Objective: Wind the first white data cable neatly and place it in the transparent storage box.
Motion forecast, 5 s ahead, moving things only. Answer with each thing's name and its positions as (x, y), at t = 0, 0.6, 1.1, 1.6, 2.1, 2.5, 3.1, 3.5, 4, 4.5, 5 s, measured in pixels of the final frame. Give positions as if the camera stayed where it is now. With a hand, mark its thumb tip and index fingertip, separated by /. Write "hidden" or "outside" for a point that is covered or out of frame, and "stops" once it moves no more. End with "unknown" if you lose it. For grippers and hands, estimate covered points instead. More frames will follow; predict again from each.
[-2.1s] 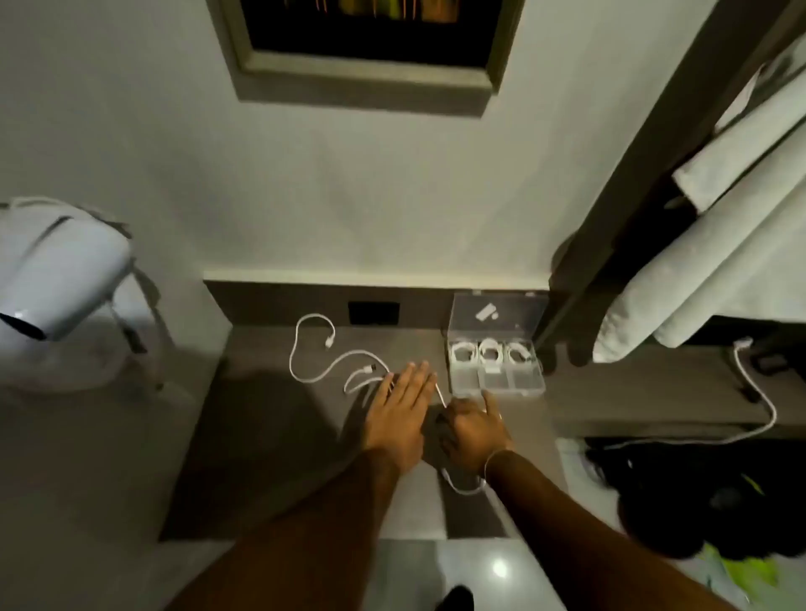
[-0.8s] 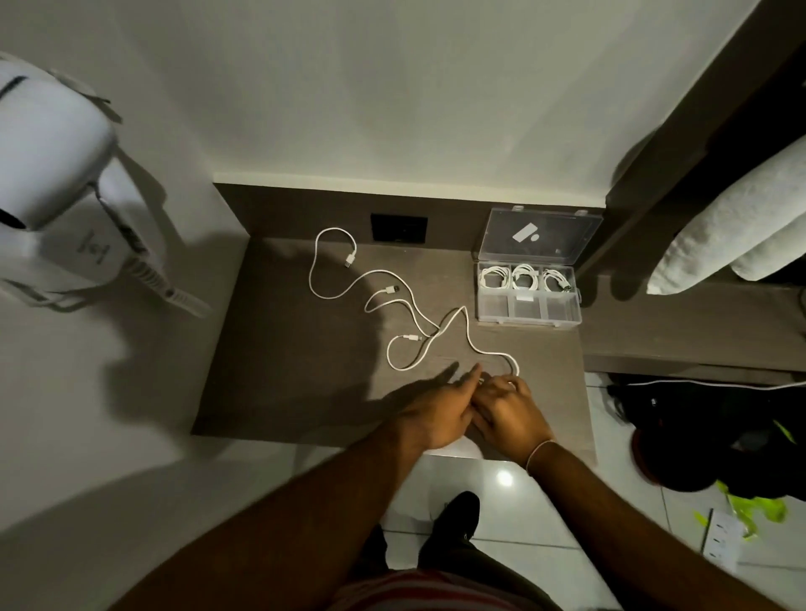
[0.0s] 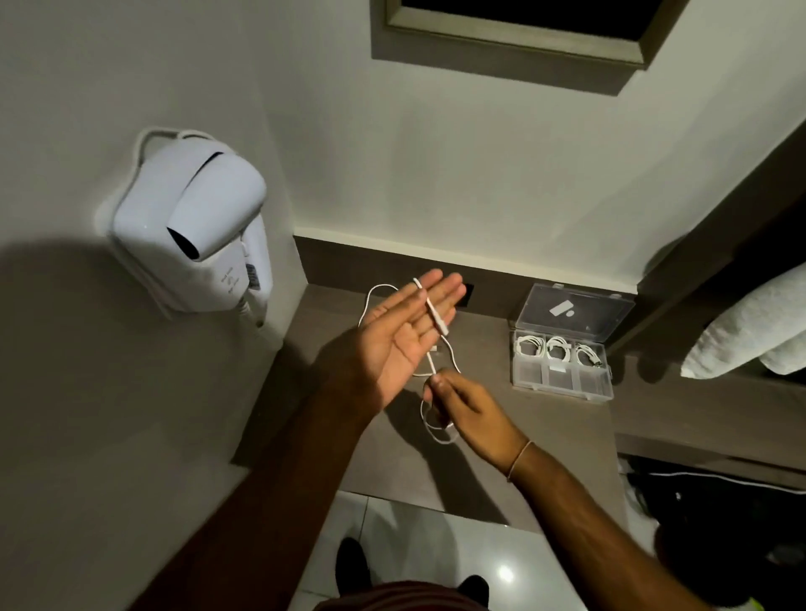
white data cable: (435, 359) (441, 340) (400, 306) (459, 312) (418, 248) (453, 273) (459, 276) (455, 253) (464, 258) (465, 264) (481, 283)
left hand: (426, 296)/(442, 278) (436, 327)/(460, 328) (395, 268)/(415, 250) (452, 289)/(479, 289) (411, 211)/(426, 197) (453, 255)/(486, 266) (456, 263)/(480, 271) (444, 232)/(486, 221) (458, 239)/(471, 218) (449, 247)/(479, 236) (475, 276)/(494, 266)
right hand: (436, 378)/(425, 398) (453, 307)/(457, 303) (413, 342)/(403, 371) (456, 270)/(472, 269) (444, 302)/(444, 340) (473, 216)/(484, 242) (487, 251)/(495, 279) (468, 270)/(458, 293) (470, 303)/(472, 276) (467, 295)/(479, 267) (470, 302)/(474, 299)

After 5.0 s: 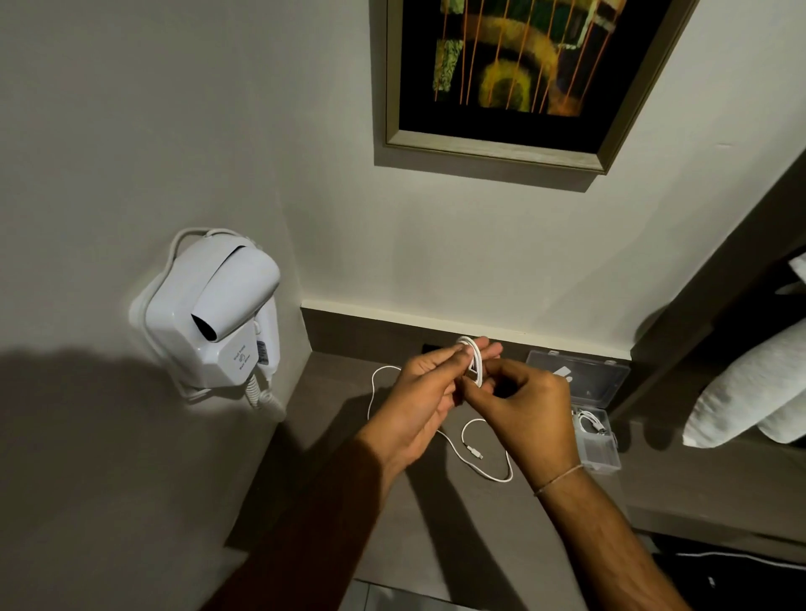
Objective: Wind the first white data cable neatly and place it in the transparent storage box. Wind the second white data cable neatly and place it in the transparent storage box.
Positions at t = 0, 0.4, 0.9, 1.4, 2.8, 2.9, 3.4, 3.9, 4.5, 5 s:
white data cable: (474, 360) (495, 374) (475, 399) (518, 412) (536, 435) stops
left hand: (467, 353)/(485, 343) (461, 374)/(480, 374) (460, 378)/(473, 368) (518, 389)/(521, 376) (532, 415)/(529, 419) (533, 414)/(529, 422) (526, 435)/(527, 424) (521, 439)/(518, 430) (530, 442)/(533, 419) (465, 455)/(461, 419)
right hand: (464, 378)/(467, 375) (493, 393)/(502, 399) (489, 400)/(488, 404) (530, 418)/(526, 419) (544, 429)/(550, 435) (546, 431)/(548, 435) (537, 440)/(552, 451) (543, 453)/(553, 454) (547, 437)/(547, 433) (481, 461)/(482, 455)

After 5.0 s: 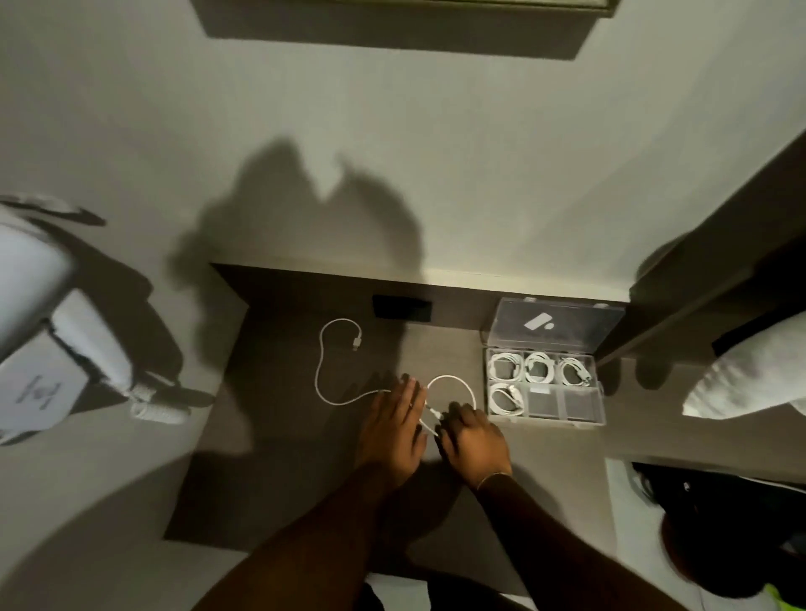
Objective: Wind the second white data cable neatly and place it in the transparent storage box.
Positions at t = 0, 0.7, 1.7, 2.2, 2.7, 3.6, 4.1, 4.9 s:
white data cable: (365, 394) (383, 389) (408, 437) (391, 408) (372, 361) (400, 324) (404, 318) (409, 301)
left hand: (420, 430)/(417, 386) (339, 480)/(353, 431) (385, 375)/(395, 379) (351, 382)/(348, 422) (299, 301)/(333, 283) (317, 291)/(347, 288) (337, 334)/(374, 344) (347, 310)/(381, 320)
right hand: (439, 434)/(444, 423) (406, 425)/(414, 405) (397, 405)/(380, 386) (371, 379)/(378, 380) (334, 390)/(316, 428) (355, 361)/(335, 404) (361, 255)/(377, 295) (335, 282)/(356, 328)

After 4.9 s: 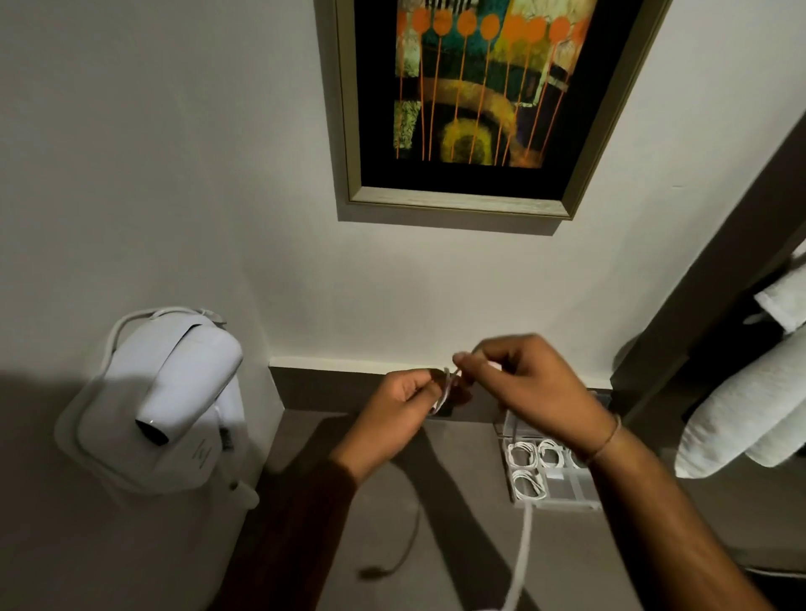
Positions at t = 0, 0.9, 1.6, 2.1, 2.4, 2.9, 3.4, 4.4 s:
white data cable: (445, 391) (449, 396) (457, 386) (461, 429) (454, 433) (465, 447) (474, 452) (573, 489)
left hand: (439, 380)/(464, 385) (444, 380)/(468, 387) (451, 371)/(470, 362) (466, 406)/(479, 432) (463, 416)/(475, 437) (468, 432)/(486, 442) (471, 433)/(477, 425) (558, 485)/(554, 479)
right hand: (456, 353)/(464, 382) (467, 345)/(478, 365) (469, 429)/(461, 424) (471, 418)/(479, 408) (475, 421)/(465, 411) (485, 427)/(477, 421) (494, 434)/(488, 428) (588, 482)/(584, 481)

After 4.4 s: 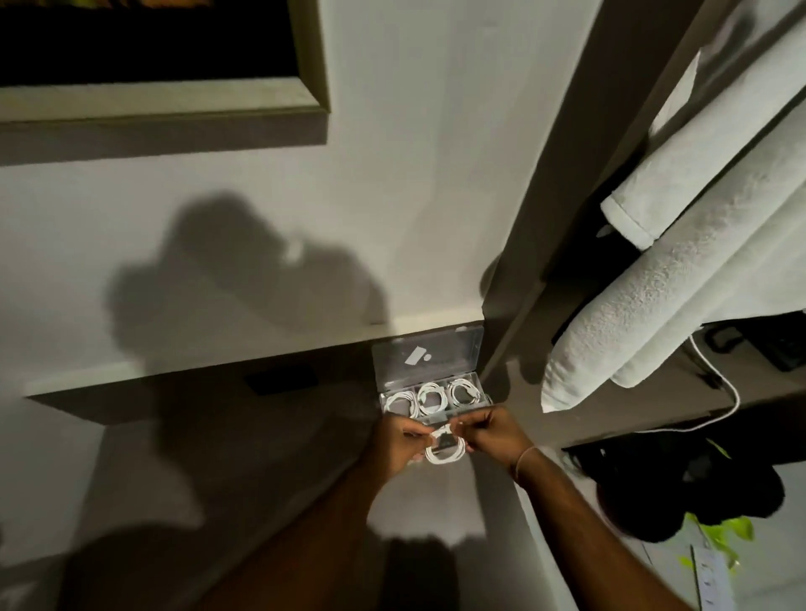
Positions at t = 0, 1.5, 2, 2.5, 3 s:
left hand: (427, 446)/(424, 437) (393, 377)/(368, 353) (414, 428)/(411, 425) (422, 461)/(421, 447) (407, 462)/(420, 432)
right hand: (458, 434)/(456, 431) (452, 424)/(452, 420) (453, 460)/(453, 463) (479, 451)/(471, 419) (486, 451)/(477, 427)

